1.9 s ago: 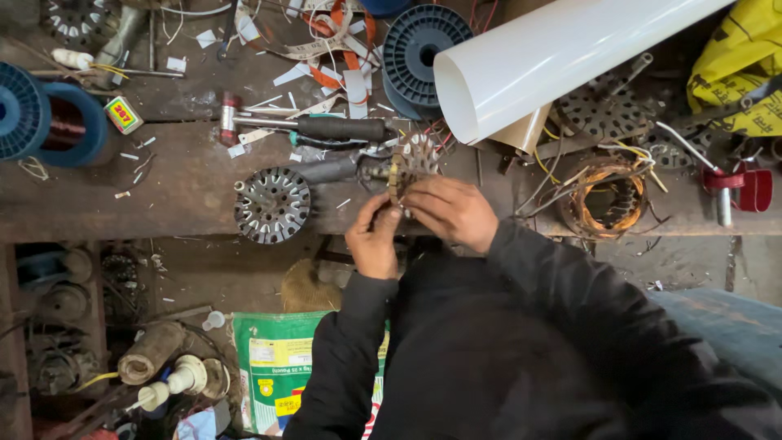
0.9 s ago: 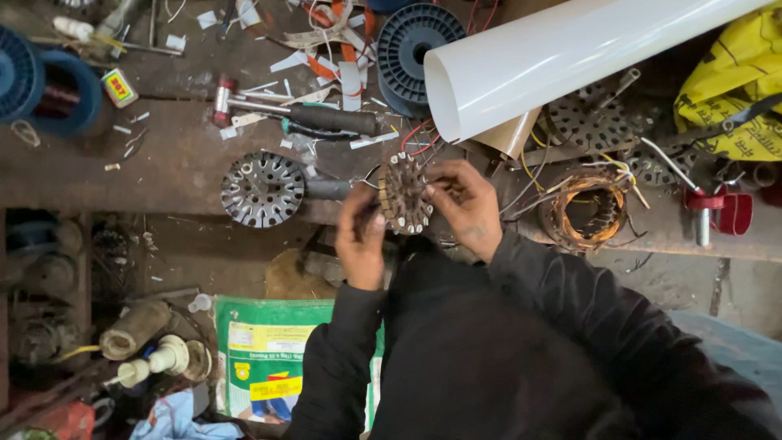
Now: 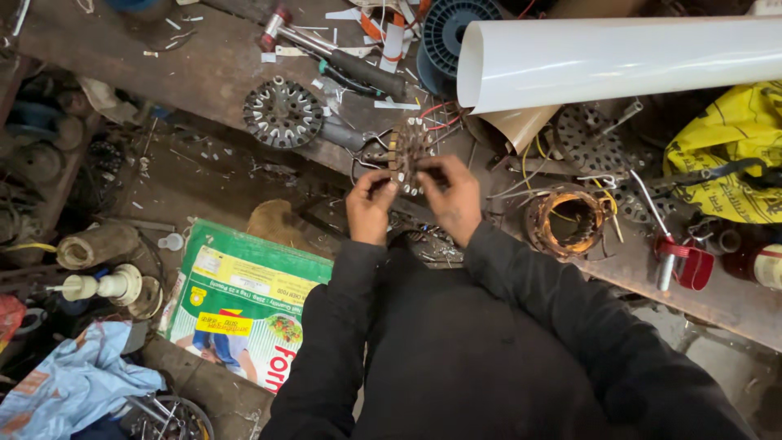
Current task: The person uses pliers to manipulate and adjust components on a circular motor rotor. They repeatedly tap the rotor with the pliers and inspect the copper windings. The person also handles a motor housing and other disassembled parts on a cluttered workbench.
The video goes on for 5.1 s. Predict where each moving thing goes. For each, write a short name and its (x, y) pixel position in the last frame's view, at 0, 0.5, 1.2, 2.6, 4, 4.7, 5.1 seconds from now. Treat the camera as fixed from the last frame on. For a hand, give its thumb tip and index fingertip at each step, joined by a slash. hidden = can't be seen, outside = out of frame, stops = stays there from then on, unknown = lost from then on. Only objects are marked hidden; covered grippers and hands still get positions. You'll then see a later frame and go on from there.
rusty slotted motor rotor with shaft: (408, 159) (413, 156) (415, 156) (403, 141) (404, 143) (398, 136) (400, 134)
left hand: (394, 185)/(391, 175) (400, 187)/(397, 175) (399, 192)/(397, 178) (390, 167)/(390, 151) (401, 170)/(398, 156) (387, 150)/(385, 146) (379, 163)/(363, 134)
right hand: (421, 174)/(423, 162) (432, 162)/(436, 148) (426, 160)/(441, 141) (406, 164)/(407, 151) (411, 163)/(409, 153) (416, 166)/(402, 137) (414, 150)/(410, 137)

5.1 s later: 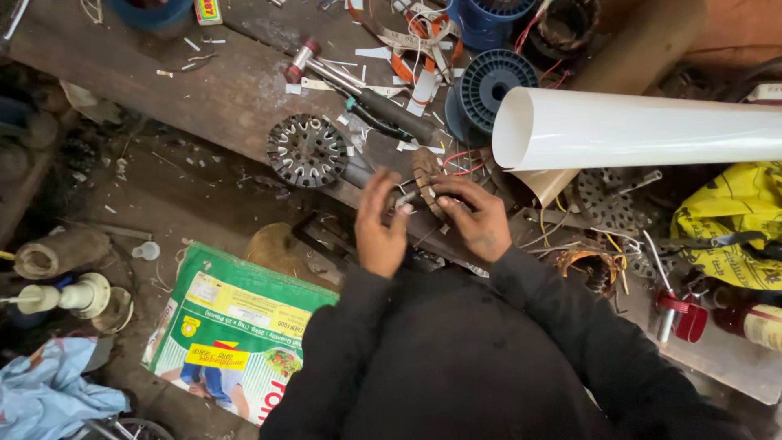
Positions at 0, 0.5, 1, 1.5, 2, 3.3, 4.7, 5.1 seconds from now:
rusty slotted motor rotor with shaft: (429, 185) (425, 182) (424, 181) (429, 191) (428, 185) (443, 194) (346, 270) (353, 289)
pliers with black and teal handles: (365, 109) (365, 109) (365, 109) (365, 109) (365, 109) (365, 109) (366, 104) (390, 80)
left hand: (403, 210)/(392, 181) (432, 203)/(415, 178) (433, 207)/(416, 184) (437, 214)/(421, 193) (422, 202)/(420, 191) (377, 245)/(373, 224) (309, 265)/(333, 227) (282, 335)/(338, 267)
right hand: (443, 202)/(439, 188) (449, 193)/(436, 180) (439, 193)/(435, 182) (444, 211)/(436, 200) (438, 203)/(438, 191) (486, 167)/(475, 154) (369, 125)/(378, 104) (393, 97)/(403, 79)

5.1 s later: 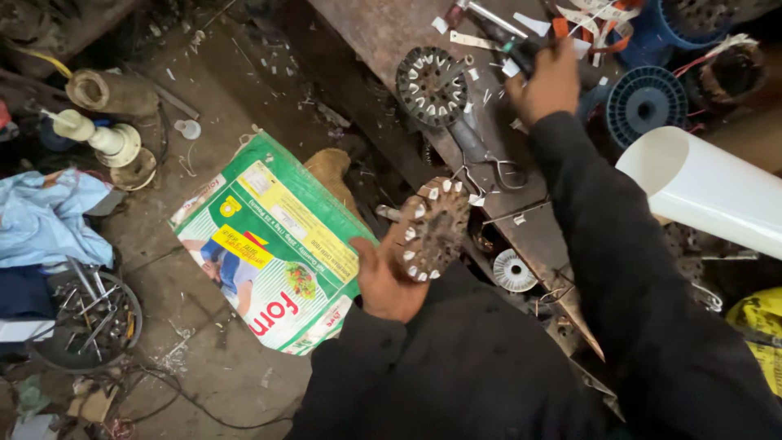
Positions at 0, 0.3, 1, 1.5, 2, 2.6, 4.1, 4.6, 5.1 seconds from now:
rusty slotted motor rotor with shaft: (434, 229) (443, 240) outside outside outside outside outside outside outside
pliers with black and teal handles: (525, 56) (603, 54) outside outside (378, 401) outside outside outside outside
left hand: (352, 241)/(422, 203) (376, 235)/(431, 207) outside/(493, 390) outside outside outside outside outside outside
right hand: (519, 75)/(537, 61) (618, 73)/(625, 46) outside outside (361, 429)/(337, 411) outside outside outside outside

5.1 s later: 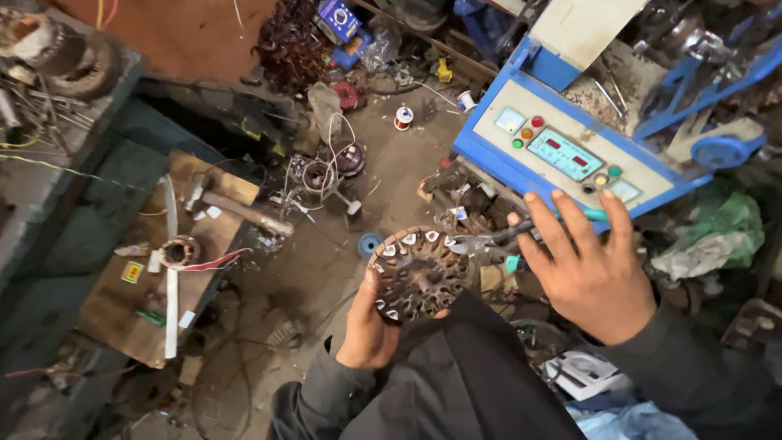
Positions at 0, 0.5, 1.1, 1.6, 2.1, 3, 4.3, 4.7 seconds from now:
rusty slotted motor rotor with shaft: (418, 275) (451, 217) (380, 226) (388, 212) (452, 200) (409, 214) (389, 218) (381, 225)
pliers with black and teal handles: (507, 241) (540, 211) (458, 183) (467, 166) (512, 148) (456, 172) (467, 209) (448, 170)
left hand: (369, 266)/(400, 241) (425, 223)/(429, 196) (367, 225)/(363, 205) (389, 208)/(322, 169) (476, 239)/(446, 177) (430, 247)/(382, 176) (346, 232)/(368, 189) (340, 245)/(372, 192)
right hand: (535, 250)/(530, 229) (564, 220)/(542, 213) (443, 210)/(434, 184) (436, 209)/(434, 183) (479, 196)/(477, 174) (442, 195)/(448, 180) (491, 208)/(458, 201) (483, 187)/(457, 159)

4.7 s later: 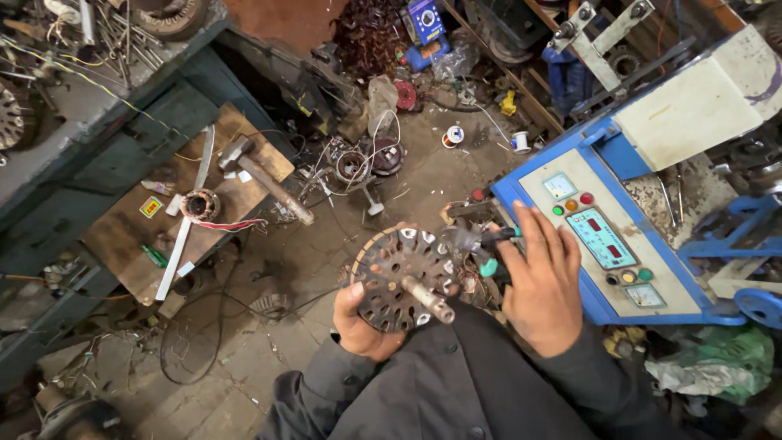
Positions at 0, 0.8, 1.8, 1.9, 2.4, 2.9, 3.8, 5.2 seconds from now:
rusty slotted motor rotor with shaft: (404, 280) (415, 287) (402, 272) (402, 272) (388, 260) (398, 268) (396, 256) (379, 238)
pliers with black and teal handles: (489, 243) (492, 253) (474, 242) (475, 242) (524, 225) (478, 247) (485, 251) (516, 231)
left hand: (358, 290)/(407, 240) (399, 302)/(433, 239) (367, 286)/(399, 223) (371, 286)/(400, 223) (340, 263)/(379, 231) (372, 287)/(394, 220) (360, 274)/(381, 221) (341, 254)/(369, 216)
right hand: (518, 273)/(502, 237) (526, 271)/(517, 259) (507, 281)/(492, 242) (508, 274)/(496, 241) (498, 273)/(487, 250) (513, 282)/(499, 246) (513, 292)/(497, 256) (506, 286)/(478, 254)

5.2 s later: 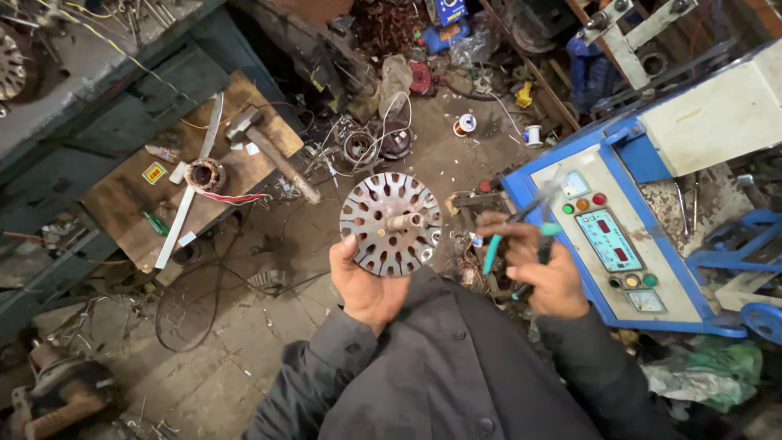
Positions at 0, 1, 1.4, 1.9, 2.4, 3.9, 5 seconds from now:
rusty slotted motor rotor with shaft: (391, 224) (396, 215) (396, 214) (383, 220) (334, 221) (308, 302) (227, 260)
pliers with black and teal handles: (532, 226) (498, 248) (479, 250) (469, 265) (464, 244) (425, 261) (380, 174)
left hand: (351, 237)/(382, 199) (363, 229)/(391, 195) (384, 231)/(386, 195) (385, 260)/(370, 201) (319, 244)/(318, 193) (280, 355)/(282, 292) (188, 302)/(179, 240)
right hand: (516, 282)/(491, 247) (518, 286)/(494, 242) (513, 295)/(489, 251) (492, 293)/(469, 266) (472, 276)/(449, 246) (472, 284)/(430, 258) (362, 203)/(363, 181)

